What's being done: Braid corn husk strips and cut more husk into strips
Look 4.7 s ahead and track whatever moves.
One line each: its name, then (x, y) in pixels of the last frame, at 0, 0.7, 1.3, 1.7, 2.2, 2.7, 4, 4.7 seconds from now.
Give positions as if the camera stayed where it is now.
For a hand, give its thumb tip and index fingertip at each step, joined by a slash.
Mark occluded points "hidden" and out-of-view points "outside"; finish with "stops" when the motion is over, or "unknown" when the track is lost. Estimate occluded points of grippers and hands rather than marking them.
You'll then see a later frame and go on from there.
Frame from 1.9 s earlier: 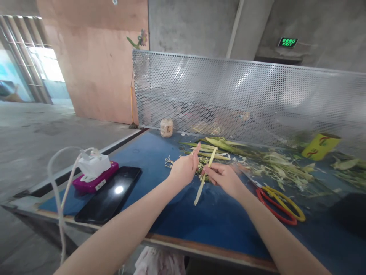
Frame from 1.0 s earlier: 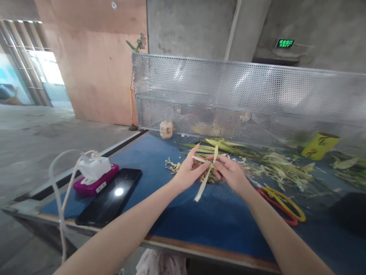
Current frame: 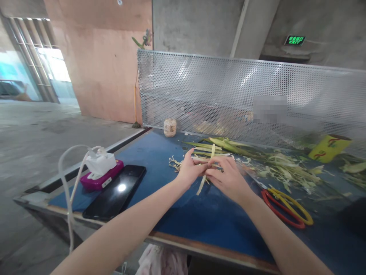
left hand: (213, 164)/(194, 149) (213, 164)/(192, 143) (211, 165)/(194, 145) (214, 165)/(198, 143) (211, 165)/(195, 148) (210, 164)/(199, 151) (217, 169)/(203, 149) (213, 163)/(207, 158)
right hand: (209, 174)/(205, 175) (214, 163)/(215, 164) (213, 163)/(214, 163) (213, 163)/(212, 160) (217, 165)/(215, 159) (218, 169)/(210, 167) (215, 163)/(216, 165) (218, 167)/(210, 165)

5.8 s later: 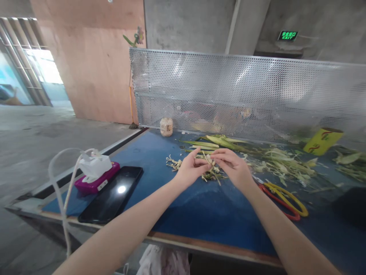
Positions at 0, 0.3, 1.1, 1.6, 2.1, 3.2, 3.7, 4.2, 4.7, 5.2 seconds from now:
left hand: (213, 166)/(201, 147) (212, 167)/(201, 147) (219, 175)/(208, 148) (215, 169)/(208, 148) (214, 174)/(207, 150) (207, 171)/(207, 148) (209, 166)/(200, 148) (209, 163)/(198, 144) (208, 163)/(201, 143) (209, 165)/(203, 142)
right hand: (216, 160)/(209, 161) (210, 166)/(209, 166) (214, 161)/(210, 161) (213, 163)/(210, 162) (214, 164)/(212, 163) (211, 166)/(210, 169) (215, 163)/(213, 164) (215, 161)/(215, 163) (214, 162)/(217, 162) (213, 165)/(217, 163)

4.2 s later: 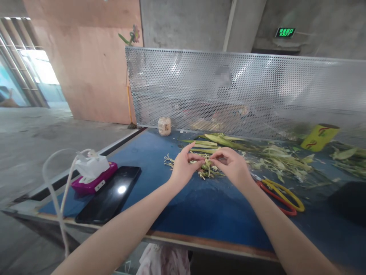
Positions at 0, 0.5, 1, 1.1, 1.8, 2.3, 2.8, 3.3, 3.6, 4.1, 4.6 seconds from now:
left hand: (207, 161)/(195, 143) (206, 162)/(198, 142) (207, 164)/(201, 141) (207, 163)/(198, 141) (206, 160)/(185, 139) (203, 160)/(185, 140) (207, 164)/(197, 137) (206, 167)/(200, 148) (210, 171)/(205, 152) (204, 160)/(196, 140) (207, 158)/(197, 140)
right hand: (213, 159)/(212, 161) (212, 160)/(214, 160) (211, 163)/(214, 161) (210, 162)/(213, 161) (205, 164)/(205, 158) (211, 158)/(213, 158) (208, 161)/(209, 163) (209, 162)/(210, 163) (210, 161)/(211, 163) (206, 166)/(206, 167) (205, 166)/(208, 162)

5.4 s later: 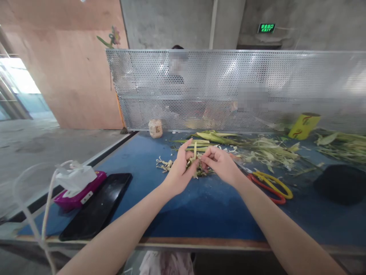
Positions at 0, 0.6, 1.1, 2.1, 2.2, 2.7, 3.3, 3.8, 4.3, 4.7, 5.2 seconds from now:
left hand: (198, 161)/(193, 140) (194, 154)/(188, 138) (190, 151)/(176, 134) (195, 155)/(174, 136) (192, 152)/(171, 135) (197, 162)/(183, 140) (198, 168)/(186, 146) (202, 172)/(192, 153) (202, 165)/(182, 139) (197, 158)/(174, 138) (200, 163)/(177, 141)
right hand: (200, 157)/(206, 161) (192, 165)/(198, 173) (197, 169)/(202, 175) (192, 162)/(191, 169) (192, 163)/(189, 171) (196, 159)/(194, 158) (197, 159)/(199, 162) (198, 156)/(200, 162) (195, 158)/(195, 149) (197, 158)/(195, 149) (199, 158)/(198, 157)

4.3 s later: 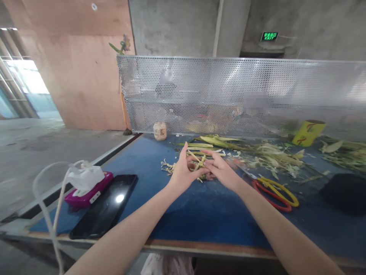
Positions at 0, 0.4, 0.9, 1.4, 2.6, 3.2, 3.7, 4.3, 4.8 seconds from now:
left hand: (208, 169)/(188, 142) (203, 162)/(180, 141) (207, 167)/(183, 144) (209, 169)/(196, 146) (201, 164)/(190, 143) (201, 169)/(198, 146) (203, 167)/(198, 147) (203, 166)/(190, 144) (199, 160)/(187, 144)
right hand: (202, 162)/(201, 153) (204, 161)/(201, 153) (205, 161)/(203, 160) (207, 162)/(215, 173) (203, 162)/(205, 160) (200, 168)/(202, 165) (201, 163)/(204, 163) (207, 155)/(203, 165) (196, 169)/(202, 171)

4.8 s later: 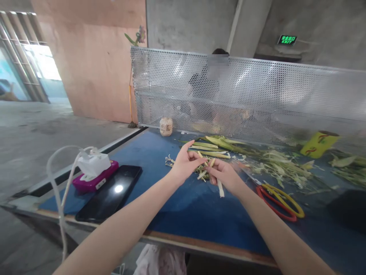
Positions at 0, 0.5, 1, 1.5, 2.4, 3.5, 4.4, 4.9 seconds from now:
pale green corn husk braid: (209, 166) (210, 162) (212, 161) (214, 160) (206, 161) (210, 164) (211, 162) (209, 159)
left hand: (206, 158)/(194, 141) (205, 162)/(199, 138) (209, 167)/(198, 141) (212, 169)/(201, 147) (209, 161)/(188, 138) (209, 166)/(191, 136) (210, 171)/(197, 150) (204, 167)/(195, 144)
right hand: (202, 166)/(207, 170) (208, 162)/(208, 163) (208, 161)/(210, 162) (213, 157)/(214, 160) (213, 159)/(213, 154) (210, 163)/(203, 158) (208, 163)/(210, 166) (214, 156)/(206, 161)

